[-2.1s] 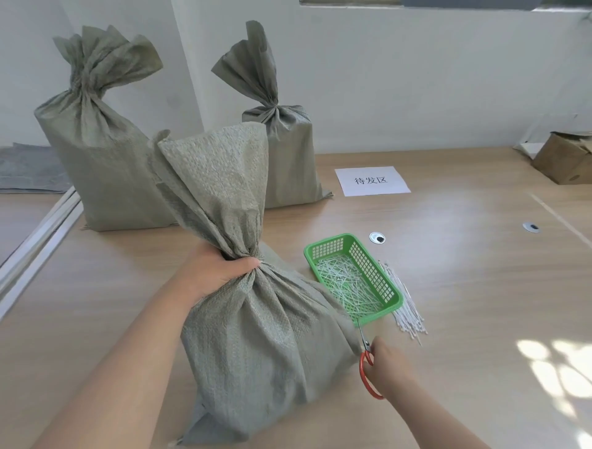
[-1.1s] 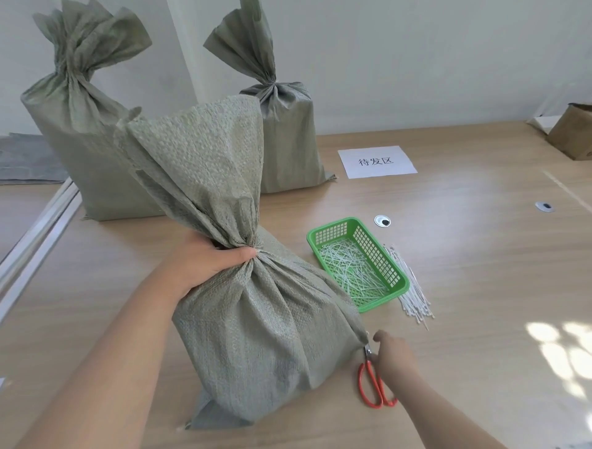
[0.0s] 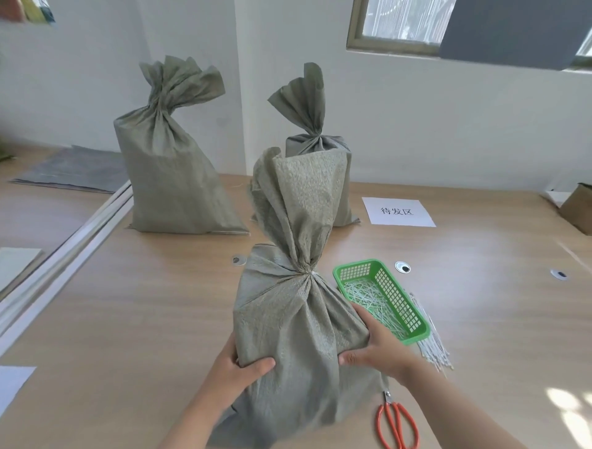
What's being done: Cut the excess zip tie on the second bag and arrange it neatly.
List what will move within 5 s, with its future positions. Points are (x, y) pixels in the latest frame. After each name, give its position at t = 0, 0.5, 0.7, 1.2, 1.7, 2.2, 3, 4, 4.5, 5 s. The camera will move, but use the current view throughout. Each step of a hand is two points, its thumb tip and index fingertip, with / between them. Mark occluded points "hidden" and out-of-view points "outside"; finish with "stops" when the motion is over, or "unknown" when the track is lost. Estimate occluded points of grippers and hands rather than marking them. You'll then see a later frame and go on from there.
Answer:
gray-green woven sack: (298, 319) (293, 298) (308, 281) (446, 227) (505, 173) (506, 147) (438, 161) (419, 170) stops
left hand: (280, 370)/(263, 333) (260, 337)/(249, 304) (271, 319)/(260, 284) (461, 282)/(395, 237) (494, 205)/(456, 178) (484, 162)/(462, 143) (425, 179)/(412, 169) (407, 191)/(394, 173) (413, 191)/(394, 170) (414, 198)/(409, 180)
right hand: (339, 365)/(343, 312) (320, 354)/(336, 297) (338, 338)/(346, 288) (489, 287)/(485, 243) (549, 229)/(551, 194) (535, 181)/(545, 157) (457, 186)/(461, 169) (440, 196)/(446, 175) (445, 194)/(453, 173) (455, 198)/(459, 179)

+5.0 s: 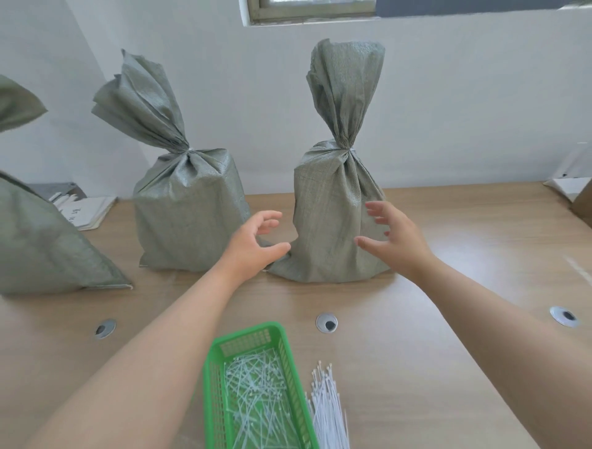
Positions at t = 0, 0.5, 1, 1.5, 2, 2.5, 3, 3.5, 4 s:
white zip tie offcut: hidden (201, 431) (201, 431) (201, 431) (201, 431) (196, 438) (199, 406) (261, 407) hidden
left hand: (288, 248)/(282, 217) (173, 373)/(173, 335) outside/(69, 438) outside outside outside outside outside outside
right hand: (356, 240)/(365, 207) (270, 356)/(273, 315) outside/(158, 415) outside/(142, 426) (183, 448)/(185, 441) (181, 439)/(188, 436) (172, 428)/(176, 429) (249, 429)/(247, 432) (264, 438)/(267, 427)

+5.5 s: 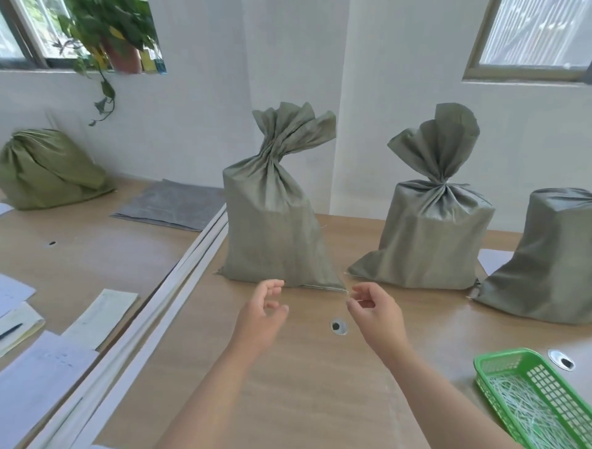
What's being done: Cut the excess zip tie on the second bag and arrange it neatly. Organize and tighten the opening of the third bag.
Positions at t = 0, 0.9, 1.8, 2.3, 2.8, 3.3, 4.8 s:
gray-green woven sack: (273, 208) (278, 205) (275, 219) (341, 280) (448, 350) (474, 375) (493, 404)
left hand: (284, 307)/(285, 285) (253, 177)/(250, 162) (246, 195)/(226, 212) (321, 259)/(291, 282) (480, 339)/(458, 385) (509, 350)/(460, 288) outside/(585, 354)
right hand: (352, 302)/(350, 291) (283, 189)/(294, 180) (305, 222)/(305, 232) (403, 293)/(404, 310) (588, 389)/(583, 409) outside outside/(586, 277)

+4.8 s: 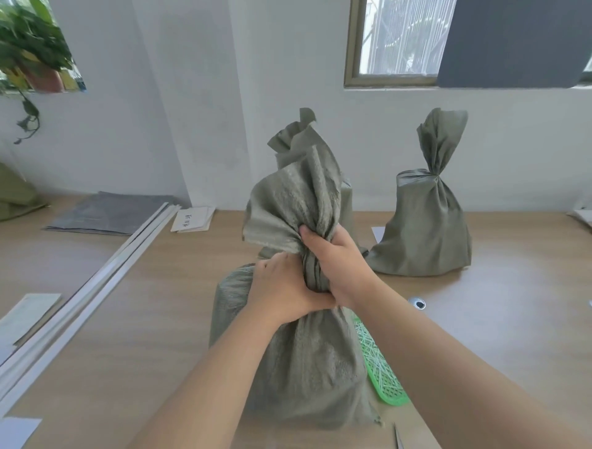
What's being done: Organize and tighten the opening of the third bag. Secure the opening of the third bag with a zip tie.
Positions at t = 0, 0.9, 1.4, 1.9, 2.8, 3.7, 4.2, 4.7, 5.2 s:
gray-green woven sack: (296, 319) (284, 322) (295, 320) (331, 318) (336, 309) (335, 306) (337, 312) (331, 312) (322, 311)
white zip tie: hidden hidden hidden hidden hidden (459, 402) (478, 387) (426, 294) (338, 268)
left hand: (342, 294)/(317, 266) (293, 276)/(292, 273) (297, 269)/(298, 282) (330, 272)/(324, 275) (342, 264)/(330, 267) (339, 267)/(321, 263) (350, 258)/(332, 266) (342, 262)/(332, 270) (346, 247)/(334, 251)
right hand: (300, 228)/(299, 214) (266, 247)/(270, 240) (294, 267)/(296, 250) (363, 293)/(367, 283) (454, 387)/(454, 380) (466, 415)/(463, 412) (507, 420)/(508, 419) (448, 329)/(442, 328) (338, 264)/(333, 273)

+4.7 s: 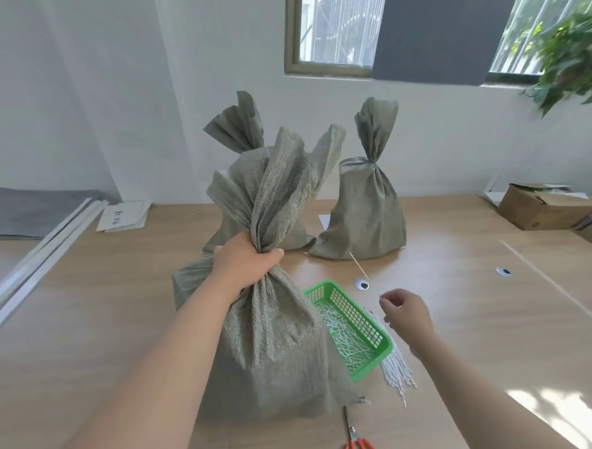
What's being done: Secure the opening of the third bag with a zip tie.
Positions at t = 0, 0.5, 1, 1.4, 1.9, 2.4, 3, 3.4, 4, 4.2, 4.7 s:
gray-green woven sack: (273, 301) (263, 301) (265, 311) (262, 314) (261, 310) (260, 309) (253, 304) (250, 305) (243, 307) (239, 305) (217, 310)
white zip tie: (364, 274) (278, 256) (211, 227) (211, 232) (202, 245) (207, 243) (250, 275) (244, 282) (249, 276) (244, 280) (232, 286)
left hand: (281, 249)/(272, 258) (284, 233)/(274, 238) (266, 256)/(259, 264) (266, 260)/(260, 256) (271, 257)/(256, 251) (260, 256)/(259, 250) (284, 251)/(274, 255) (280, 251)/(269, 260) (270, 252)/(267, 249) (258, 254)/(256, 249) (240, 282)/(226, 277)
right hand: (384, 304)/(379, 304) (277, 252)/(273, 261) (282, 269)/(284, 273) (276, 267)/(282, 269) (281, 282)/(276, 285) (279, 281)/(272, 280) (274, 267)/(270, 270) (270, 278)/(258, 278) (257, 268)/(257, 283) (251, 268)/(256, 290) (234, 272)/(231, 284)

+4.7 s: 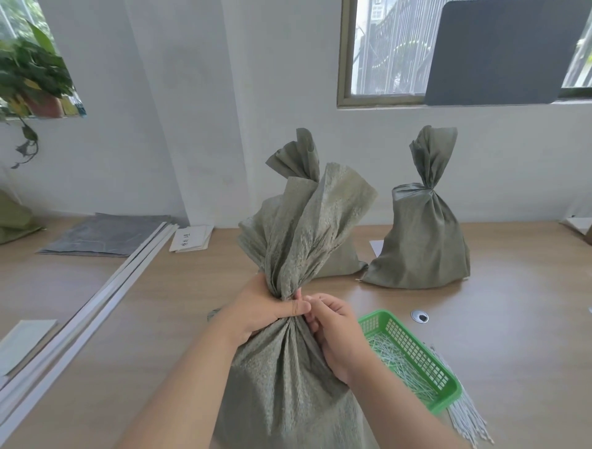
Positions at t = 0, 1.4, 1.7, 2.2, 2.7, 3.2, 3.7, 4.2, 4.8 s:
gray-green woven sack: (289, 333) (279, 323) (278, 324) (281, 331) stops
white zip tie: (302, 311) (278, 297) (277, 299) (279, 308) stops
left hand: (308, 308)/(296, 303) (295, 283)/(294, 279) (293, 285)/(290, 283) (293, 303)/(294, 295) (293, 308)/(291, 303) (292, 309)/(293, 302) (296, 305)/(293, 296) (297, 304)/(293, 302) (299, 306)/(297, 298)
right hand: (302, 298)/(302, 310) (294, 302)/(293, 285) (293, 302)/(290, 290) (295, 303)/(292, 296) (295, 306)/(290, 302) stops

